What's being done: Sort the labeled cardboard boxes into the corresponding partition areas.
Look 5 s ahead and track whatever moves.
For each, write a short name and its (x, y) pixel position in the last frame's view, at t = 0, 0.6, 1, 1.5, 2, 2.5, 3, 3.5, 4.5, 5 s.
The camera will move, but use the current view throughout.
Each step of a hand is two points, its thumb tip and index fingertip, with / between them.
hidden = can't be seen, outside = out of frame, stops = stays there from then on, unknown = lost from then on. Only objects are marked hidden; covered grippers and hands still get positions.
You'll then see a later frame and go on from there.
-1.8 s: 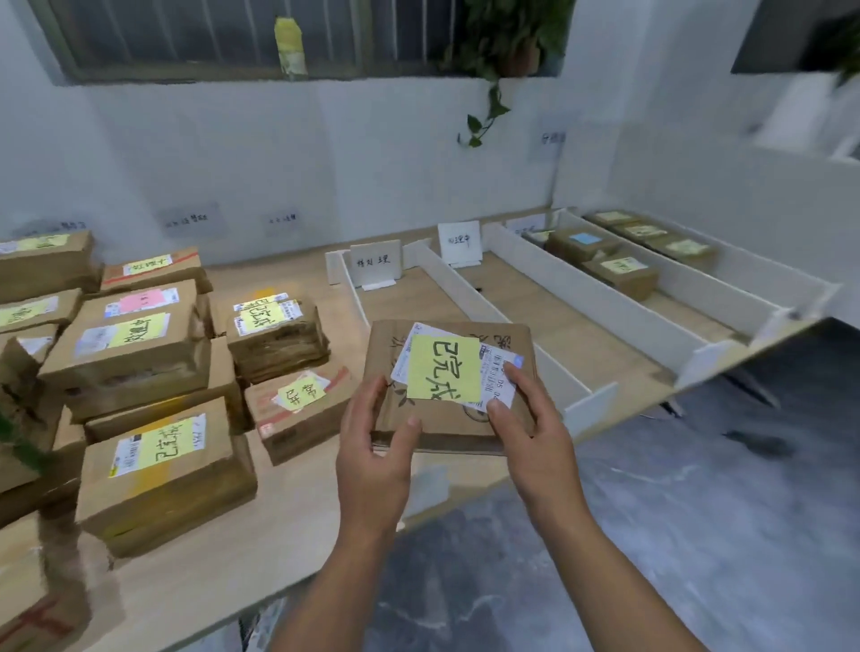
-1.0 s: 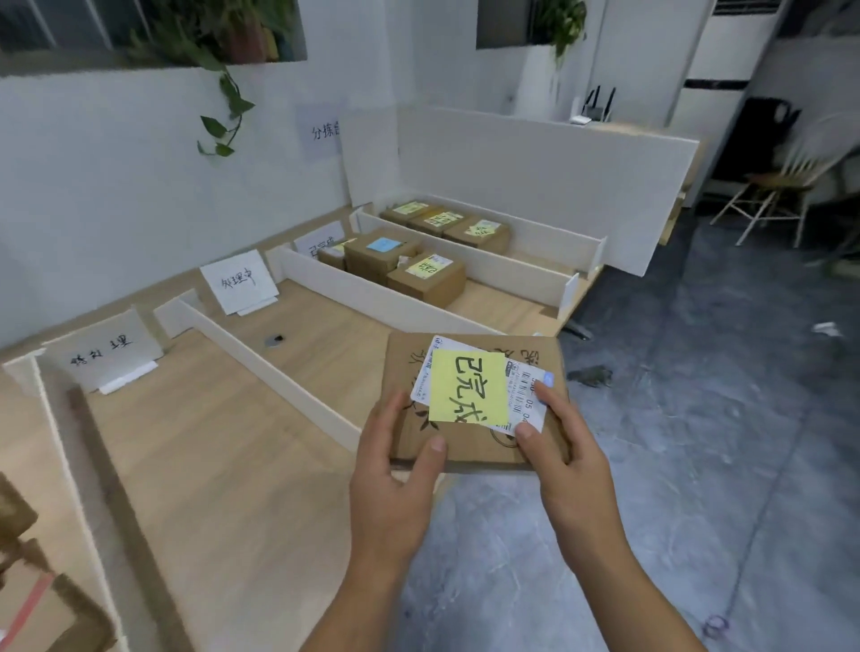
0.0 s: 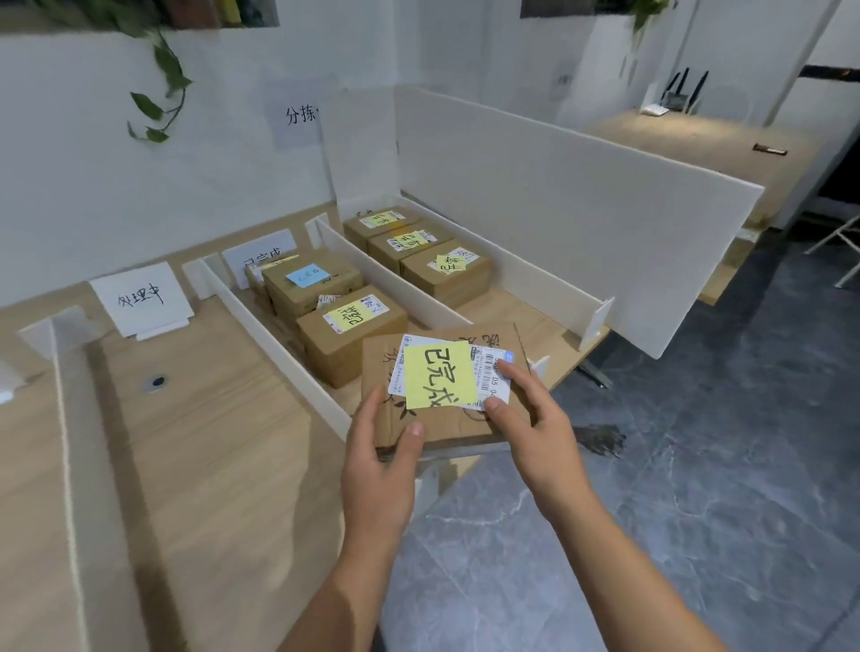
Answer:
flat cardboard box with yellow 已完成 note on skewed white labels: (447, 387) (412, 350) (391, 361) (393, 365) (383, 356) stops
left hand: (414, 422)/(383, 382) (396, 363)/(371, 346) (388, 373)/(360, 350) (392, 375)/(359, 368) (365, 344)/(327, 338) (133, 519)/(31, 539) outside unknown
right hand: (487, 396)/(494, 362) (438, 340)/(437, 320) (420, 351)/(414, 333) (417, 350)/(409, 337) (395, 312)/(385, 297) (208, 430)/(182, 408) outside outside outside outside

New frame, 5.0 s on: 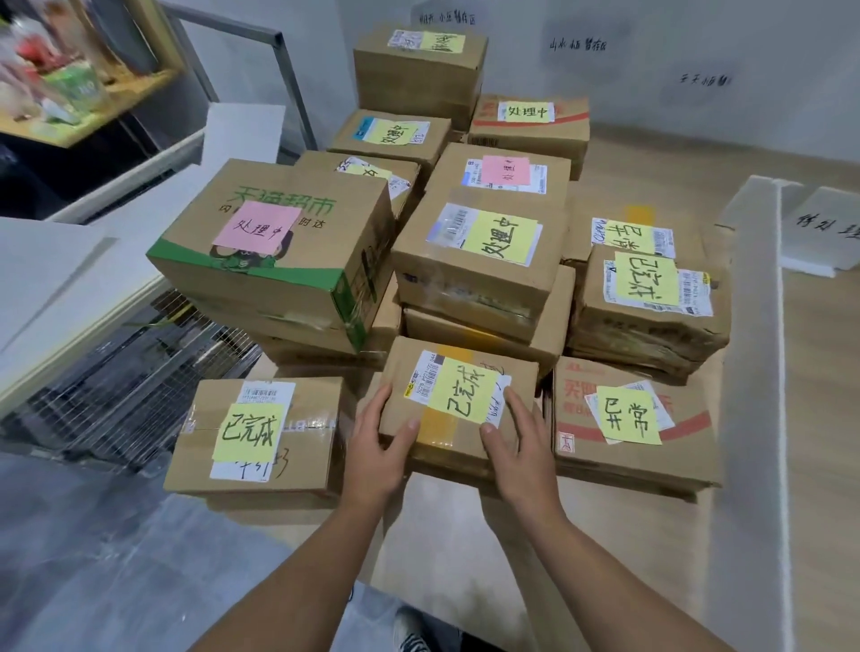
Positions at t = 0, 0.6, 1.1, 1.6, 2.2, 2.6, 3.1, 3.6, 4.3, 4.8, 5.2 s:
cardboard box with yellow tape and yellow 已完成 note: (457, 406) (463, 408) (622, 496) outside outside outside outside outside outside outside outside
left hand: (414, 417)/(388, 381) (412, 448)/(382, 400) (532, 640)/(511, 546) outside unknown
right hand: (488, 422)/(506, 386) (498, 452)/(525, 414) outside unknown

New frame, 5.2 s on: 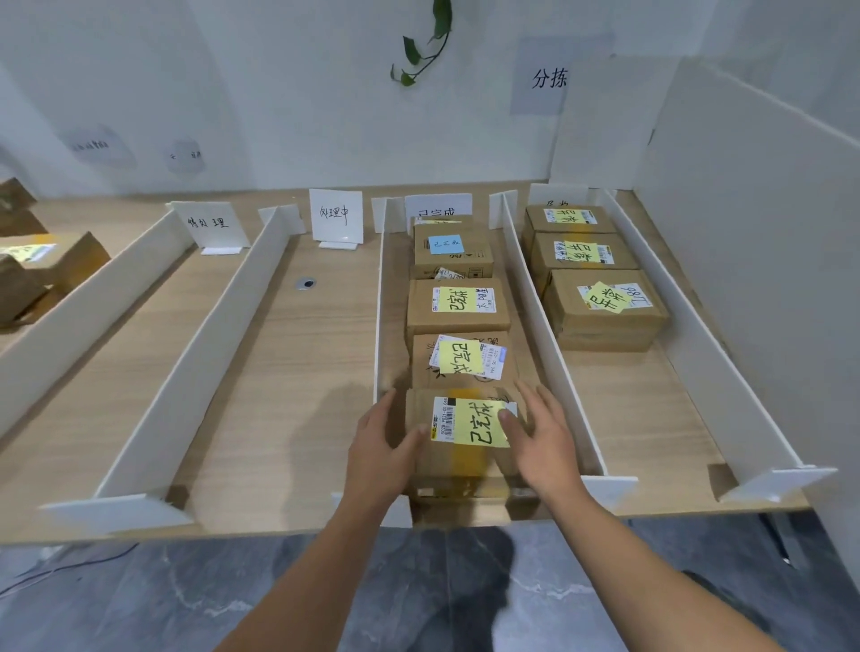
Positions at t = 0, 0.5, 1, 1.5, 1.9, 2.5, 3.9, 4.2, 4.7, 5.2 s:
left hand: (424, 422)/(397, 384) (227, 404)/(194, 361) outside outside outside outside outside outside outside outside
right hand: (503, 406)/(516, 375) (307, 375)/(317, 338) (7, 409)/(22, 370) outside outside outside outside outside outside outside

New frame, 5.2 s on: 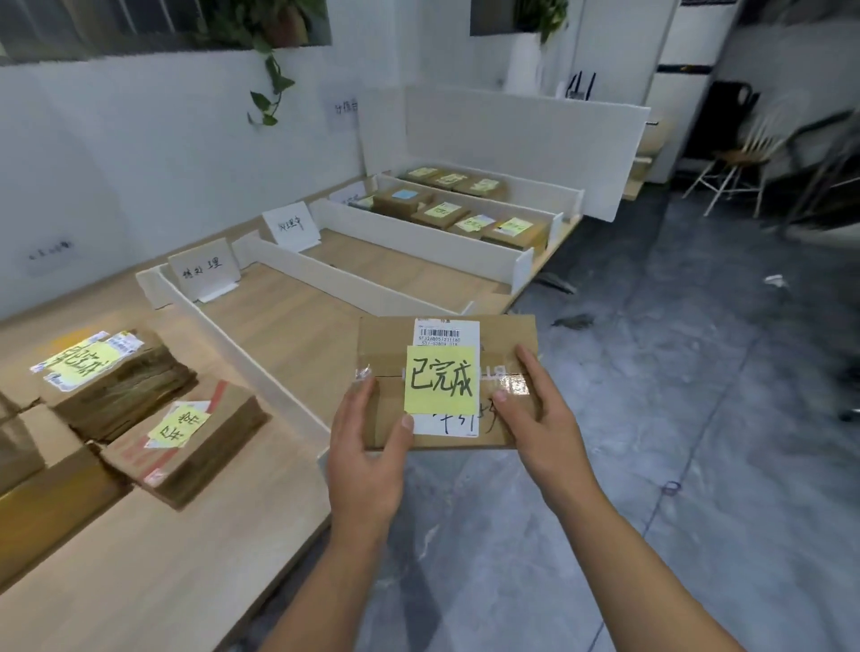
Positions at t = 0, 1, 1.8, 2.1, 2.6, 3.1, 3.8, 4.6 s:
cardboard box with clear tape and yellow 已完成 note: (446, 380) (554, 274) (556, 213) (538, 206) (492, 192) (465, 182) (446, 184) (467, 160)
left hand: (404, 417)/(371, 372) (531, 284)/(512, 257) (545, 223)/(530, 202) (530, 216)/(517, 195) (485, 203)/(468, 187) (461, 191)/(442, 182) (441, 188)/(422, 186) (448, 164)/(431, 155)
right hand: (497, 390)/(519, 343) (590, 277)/(606, 250) (581, 211)/(588, 189) (560, 201)/(562, 184) (511, 187)/(513, 171) (483, 177)/(482, 164) (456, 175)/(449, 172) (461, 154)/(451, 148)

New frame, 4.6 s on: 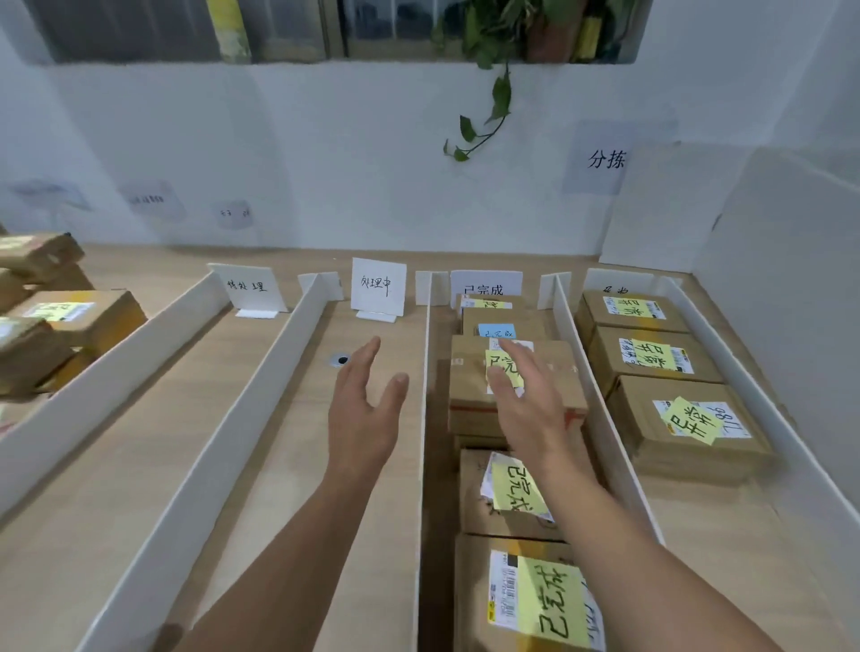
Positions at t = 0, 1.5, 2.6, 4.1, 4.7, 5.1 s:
left hand: (400, 373)/(377, 334) outside outside outside outside outside
right hand: (496, 364)/(500, 336) outside outside outside outside outside

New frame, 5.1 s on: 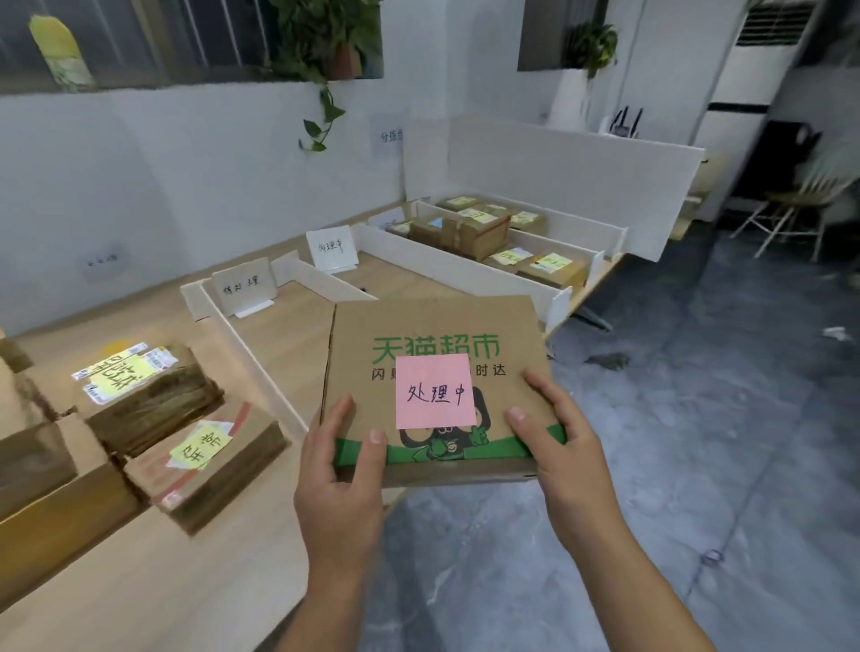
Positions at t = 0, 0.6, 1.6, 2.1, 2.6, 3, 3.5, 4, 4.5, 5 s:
green-printed Tmall box with pink 处理中 note: (435, 390) (477, 286) (396, 256) (364, 259) (360, 256) (361, 257) (361, 257) (361, 257) hidden hidden
left hand: (374, 434)/(351, 396) (442, 299)/(432, 277) (392, 253)/(375, 251) (356, 253)/(340, 254) (352, 248)/(334, 250) (362, 237)/(342, 234) (355, 258)/(326, 250) (273, 350)/(216, 350) (6, 442)/outside outside
right hand: (511, 409)/(523, 371) (521, 281)/(527, 259) (421, 237)/(416, 229) (385, 237)/(382, 231) (379, 233)/(376, 229) (387, 215)/(383, 208) (378, 229)/(371, 215) (298, 290)/(282, 272) (102, 358)/(80, 345) outside

